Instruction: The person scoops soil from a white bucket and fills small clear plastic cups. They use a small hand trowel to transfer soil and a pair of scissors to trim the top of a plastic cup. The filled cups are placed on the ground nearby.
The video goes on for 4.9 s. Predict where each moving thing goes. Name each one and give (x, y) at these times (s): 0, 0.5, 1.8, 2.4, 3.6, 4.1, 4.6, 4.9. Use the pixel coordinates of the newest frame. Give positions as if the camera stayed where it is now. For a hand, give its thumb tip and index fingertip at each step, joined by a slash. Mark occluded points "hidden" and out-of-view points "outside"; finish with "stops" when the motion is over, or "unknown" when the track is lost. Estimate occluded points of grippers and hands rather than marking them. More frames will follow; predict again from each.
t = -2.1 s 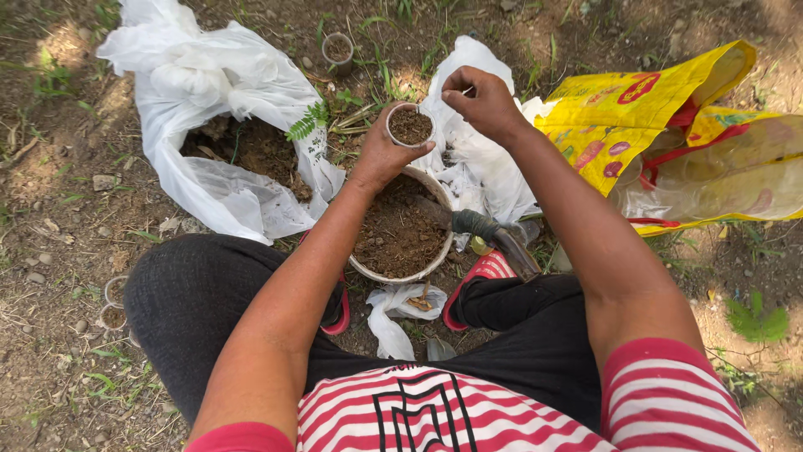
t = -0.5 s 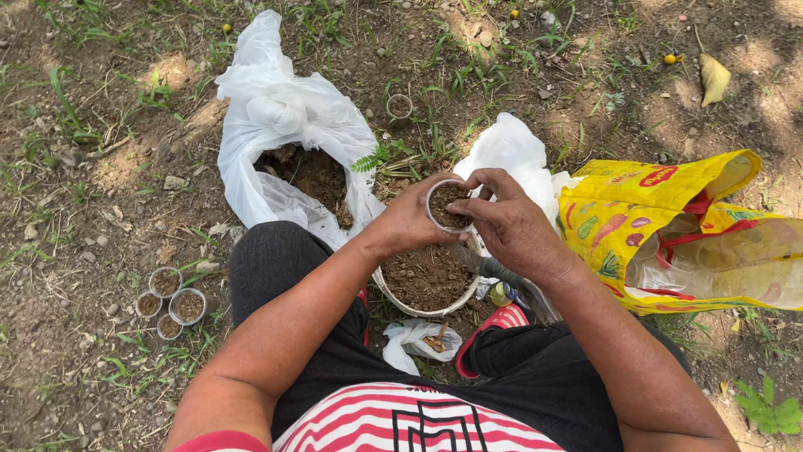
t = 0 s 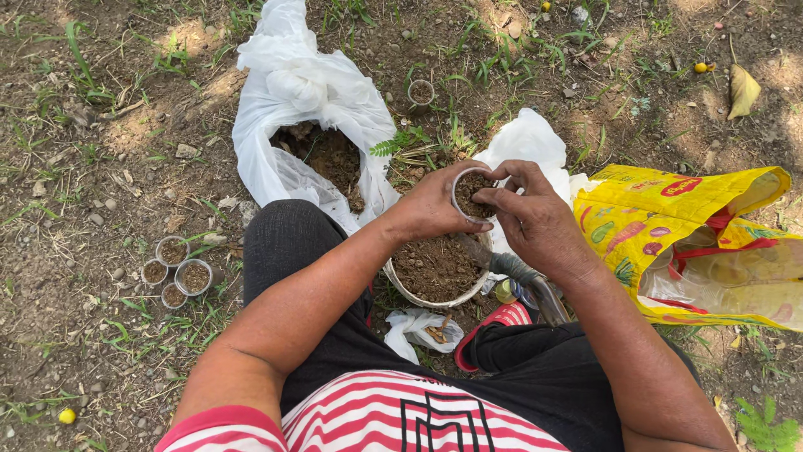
clear plastic cup of soil: (476, 195) (481, 184) (295, 184) (176, 277) (233, 289) (124, 304) (109, 302) (105, 302)
left hand: (489, 230)/(494, 175) (492, 221)/(496, 164) (356, 189)/(317, 142) (256, 249)/(210, 226) (253, 286)/(244, 261) (147, 308)/(132, 300) (133, 309)/(115, 303) (129, 309)/(109, 304)
right hand: (498, 211)/(479, 196) (504, 192)/(487, 178) (326, 159)/(328, 140) (218, 238)/(222, 221) (260, 263)/(250, 248) (214, 278)/(207, 266) (197, 284)/(190, 275) (198, 290)/(189, 279)

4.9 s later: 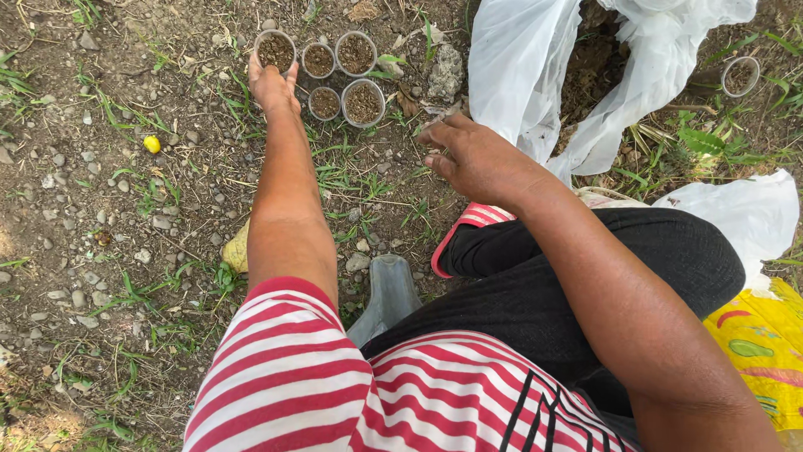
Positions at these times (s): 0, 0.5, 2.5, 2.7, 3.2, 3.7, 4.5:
clear plastic cup of soil: (275, 53) (273, 52) (336, 49) stops
hand trowel with wrapped grey handle: hidden hidden (642, 322) (655, 332) (708, 230) (696, 199) (651, 177)
right hand: (430, 164)/(423, 138) (425, 159)/(419, 133) (647, 343)/(662, 350) (668, 367)/(688, 365) (746, 267)/(765, 249) (718, 221)/(750, 211) (667, 200)/(694, 182)

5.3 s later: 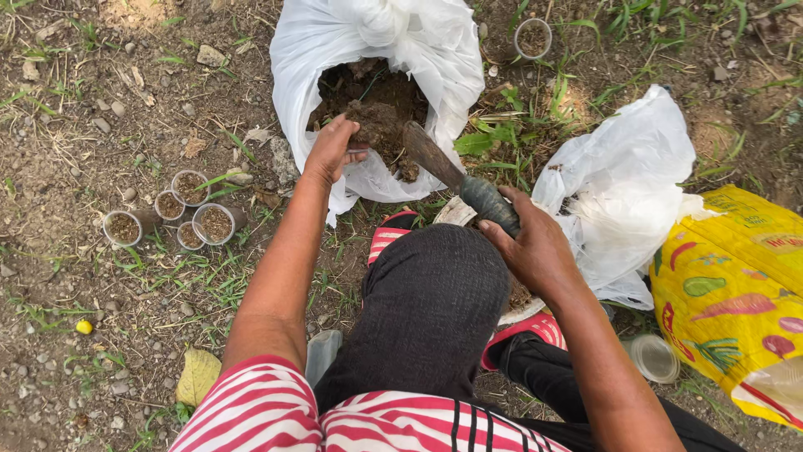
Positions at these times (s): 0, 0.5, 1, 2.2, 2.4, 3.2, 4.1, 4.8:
hand trowel with wrapped grey handle: (479, 196) (594, 285) (547, 288) (544, 274) (563, 299) (544, 297) (540, 278) (551, 285)
dark brown clump of soil: (374, 123) (519, 106) (513, 214) (484, 197) (484, 199) (487, 200) stops
left hand: (354, 125)/(355, 118) (504, 85)/(508, 77) (525, 201)/(521, 203) (492, 214)/(482, 199) (491, 213)/(477, 196) (493, 213)/(486, 195) (495, 216)/(486, 202) (493, 214)/(485, 193)
right hand: (482, 225)/(504, 188) (590, 315)/(618, 283) (539, 304)/(557, 284) (535, 287)/(555, 272) (552, 312)/(573, 293) (539, 310)/(558, 291) (531, 290)/(550, 275) (542, 297)/(559, 280)

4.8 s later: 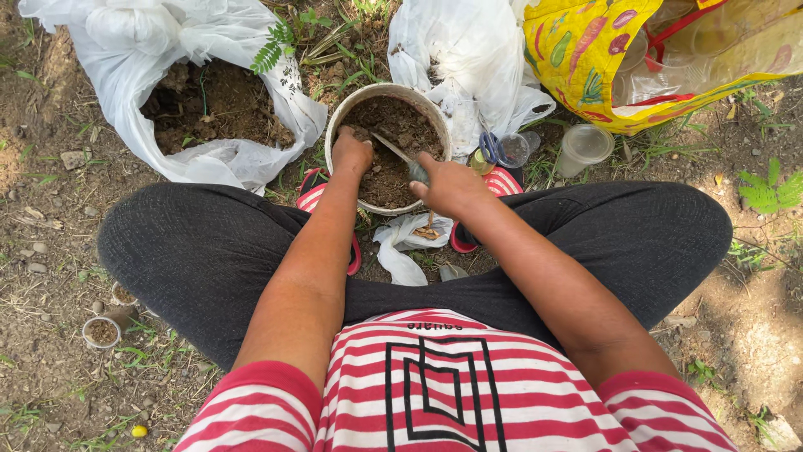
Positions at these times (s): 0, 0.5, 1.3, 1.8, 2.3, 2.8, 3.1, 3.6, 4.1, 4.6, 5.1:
hand trowel with wrapped grey handle: (418, 171) (423, 169) (414, 190) (426, 168) (403, 175) (407, 185) (416, 169) (408, 174) (428, 169) (405, 163) (412, 191)
left hand: (367, 145)/(351, 131) (366, 148)/(358, 137) (367, 152)/(367, 142) (373, 155)/(362, 140) (368, 160)/(360, 143) (363, 158)/(355, 143) (364, 157)/(356, 142) (366, 159)/(359, 144) (375, 152)/(365, 144) stops
right hand: (413, 187)/(425, 162) (419, 183)/(433, 156) (410, 205)/(423, 179) (421, 184)/(435, 159) (398, 183)/(414, 165) (401, 197)/(414, 174) (409, 178)/(424, 155) (404, 186)/(417, 160) (419, 185)/(434, 156) (398, 173)/(414, 149) (408, 202)/(424, 180)

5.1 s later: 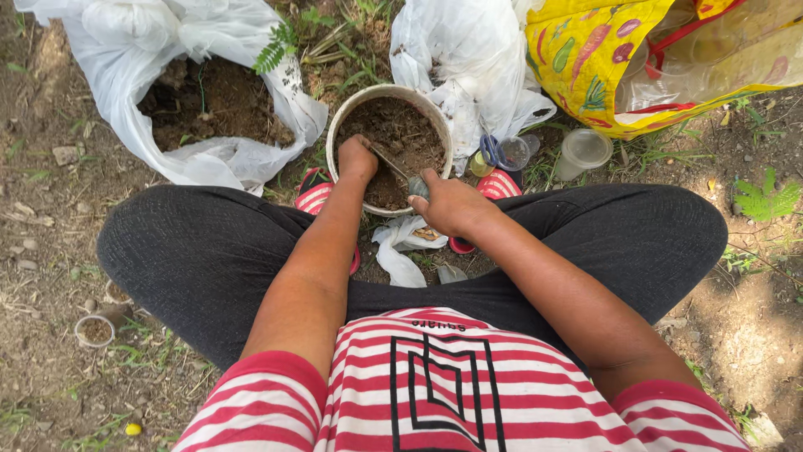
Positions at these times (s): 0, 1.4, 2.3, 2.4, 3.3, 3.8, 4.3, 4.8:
hand trowel with wrapped grey handle: (417, 187) (430, 178) (437, 183) (444, 178) (423, 176) (429, 170) (419, 181) (440, 171)
left hand: (368, 153)/(367, 146) (374, 153)/(372, 143) (374, 159)/(369, 153) (375, 161)/(369, 153) (371, 159)/(370, 150) (368, 161)/(368, 155) (368, 157)/(356, 142) (388, 160)/(378, 123)
right hand: (412, 198)/(429, 176) (423, 186)/(437, 165) (431, 196)/(441, 172) (435, 190)/(446, 165) (417, 186)/(432, 164) (421, 179)/(437, 160) (409, 187)/(430, 169) (429, 163)/(441, 162)

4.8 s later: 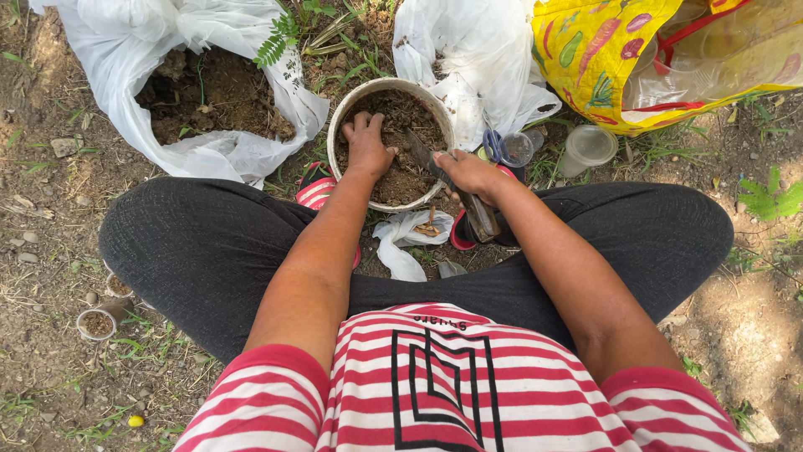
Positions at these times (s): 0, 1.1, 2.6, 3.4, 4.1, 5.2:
hand trowel with wrapped grey handle: (442, 166) (448, 150) (444, 168) (441, 160) stops
left hand: (390, 154)/(379, 116) (378, 146)/(371, 122) (383, 153)/(379, 144) (382, 153)/(376, 143) (379, 150)/(374, 142) (380, 156)/(375, 150)
right hand: (431, 157)/(443, 157) (444, 163)/(454, 139) (435, 180)/(448, 156) (432, 167)/(449, 147) stops

